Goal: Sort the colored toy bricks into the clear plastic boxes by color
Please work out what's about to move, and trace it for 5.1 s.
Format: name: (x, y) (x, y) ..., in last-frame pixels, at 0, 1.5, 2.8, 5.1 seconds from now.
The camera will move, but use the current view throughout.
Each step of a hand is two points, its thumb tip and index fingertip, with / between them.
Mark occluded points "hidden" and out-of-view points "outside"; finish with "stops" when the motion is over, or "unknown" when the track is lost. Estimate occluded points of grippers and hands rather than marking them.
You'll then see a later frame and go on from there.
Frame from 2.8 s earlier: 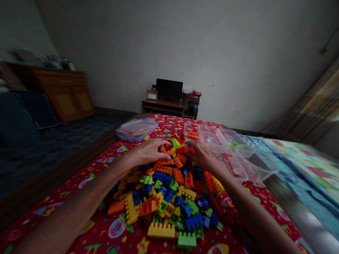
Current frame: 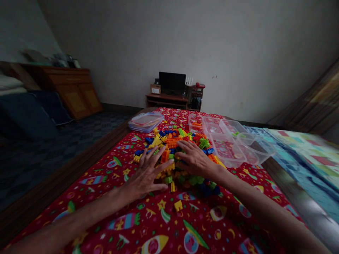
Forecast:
pile of colored toy bricks: (175, 157) (179, 162) stops
blue toy brick: hidden (194, 134) (205, 129) (200, 132)
left hand: (167, 184)/(173, 160) (182, 137)/(184, 141) (182, 138)/(185, 140) (145, 142)/(147, 141)
right hand: (177, 164)/(174, 158) (195, 138)/(198, 141) (205, 134)/(201, 130) (199, 135)/(195, 131)

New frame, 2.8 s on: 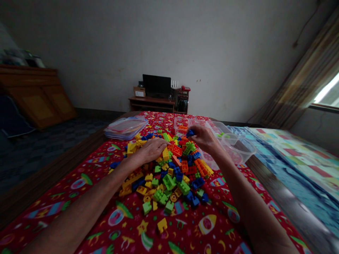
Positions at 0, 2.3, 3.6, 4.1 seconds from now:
blue toy brick: (190, 133) (184, 136) (180, 136) (174, 141)
blue toy brick: hidden (124, 147) (161, 137) (168, 141)
left hand: (166, 144)/(170, 145) (125, 152)/(128, 150) (160, 139)/(162, 134) (168, 142)/(169, 139)
right hand: (191, 138)/(186, 134) (184, 140)/(180, 136) (182, 141)/(179, 135) (174, 146)/(171, 143)

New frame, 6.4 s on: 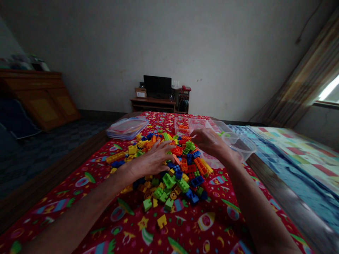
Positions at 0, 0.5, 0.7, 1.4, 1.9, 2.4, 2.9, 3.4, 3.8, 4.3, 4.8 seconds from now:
small blue toy brick: hidden (162, 149) (162, 148) (164, 145) (165, 142) (165, 142) (172, 144) (172, 145) (199, 124) (238, 132) (235, 139)
small blue toy brick: hidden hidden hidden (173, 147) (171, 142) (174, 144) (175, 144) (175, 146) (205, 126) (241, 132) hidden
left hand: (168, 168)/(174, 164) (161, 150)/(164, 148) (159, 150)/(164, 147) (164, 149)/(168, 130) (169, 145)/(170, 127) (170, 144)/(170, 128) (171, 141)/(170, 128) (171, 141)/(172, 132) (166, 138)/(170, 133) (164, 139)/(169, 137) (161, 137)/(166, 135)
right hand: (194, 140)/(190, 140) (188, 150)/(186, 155) (177, 167)/(176, 167) (175, 149)/(169, 143) (172, 146)/(166, 140) (171, 148)/(166, 140) (170, 148)/(163, 141) (169, 149)/(167, 145) (201, 128)/(197, 124) (237, 134)/(235, 133) (237, 137)/(236, 133)

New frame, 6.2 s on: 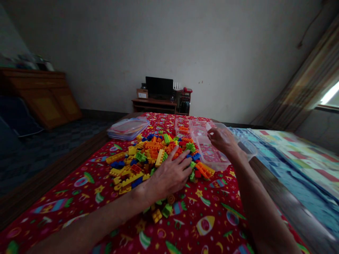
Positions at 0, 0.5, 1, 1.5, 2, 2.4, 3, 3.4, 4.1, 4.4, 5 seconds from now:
blue toy brick: hidden hidden hidden (154, 149) (155, 149) (156, 148) (176, 142) (220, 124) (236, 159) stops
blue toy brick: hidden hidden hidden hidden hidden (174, 150) (181, 145) (223, 126) hidden hidden hidden
left hand: (188, 176)/(190, 172) (165, 148)/(168, 143) (155, 140)/(160, 137) (156, 152)/(161, 146) (154, 149)/(163, 144) (155, 147)/(162, 139) (164, 140)/(166, 138) (148, 133)/(152, 133) (149, 134)/(152, 136) (147, 133)/(150, 134) (160, 153)/(161, 147)
right hand: (210, 135)/(208, 136) (191, 144)/(189, 149) (182, 149)/(178, 152) (162, 166)/(158, 164) (171, 157)/(164, 153) (175, 150)/(172, 153) (175, 149)/(173, 138) (217, 129)/(218, 119) unknown

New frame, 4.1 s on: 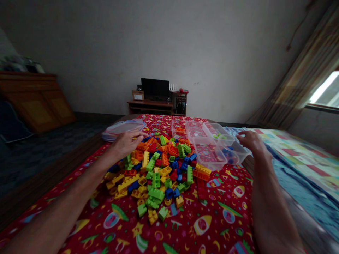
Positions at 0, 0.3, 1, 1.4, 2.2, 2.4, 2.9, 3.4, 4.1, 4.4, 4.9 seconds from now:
orange toy brick: hidden hidden (151, 150) (146, 145) (163, 151) (163, 148) (163, 144) (170, 149) (178, 129) (177, 132) (177, 132)
orange toy brick: hidden hidden hidden (168, 150) (171, 150) (171, 151) (171, 143) (174, 149) (181, 130) (178, 133) hidden
left hand: (145, 137)/(148, 138) (142, 135)/(145, 136) (156, 156)/(158, 149) (155, 147)/(156, 141) (161, 155)/(167, 147) (162, 151)/(168, 142) (167, 147)/(165, 130) (163, 150)/(170, 131) (130, 127)/(139, 124) (131, 128)/(140, 126) (145, 146)/(152, 143)

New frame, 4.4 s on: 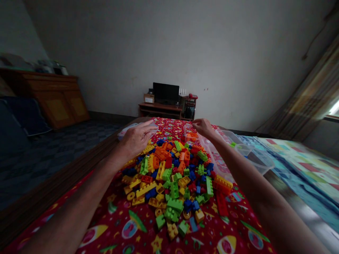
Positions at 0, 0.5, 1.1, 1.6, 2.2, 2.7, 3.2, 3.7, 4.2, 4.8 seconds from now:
small orange toy brick: hidden (164, 154) (161, 154) (169, 149) (174, 146) (179, 155) (189, 143) (195, 136) stops
small orange toy brick: hidden (186, 151) (184, 155) (185, 153) (180, 154) (181, 156) (192, 144) (197, 133) hidden hidden
left hand: (153, 132)/(160, 130) (163, 151)/(169, 148) (162, 159)/(165, 152) (166, 151)/(167, 149) (176, 152)/(173, 147) (181, 151)/(177, 144) (165, 145)/(167, 136) (162, 158)/(168, 152) (165, 154)/(162, 152) (170, 152)/(170, 149)
right hand: (194, 126)/(191, 126) (187, 155)/(181, 148) (184, 159)/(182, 155) (188, 158)/(184, 154) (183, 155)/(183, 152) (179, 160)/(178, 157) (194, 145)/(194, 150) (199, 125)/(200, 126) (193, 149)/(188, 149) (185, 161)/(182, 164)

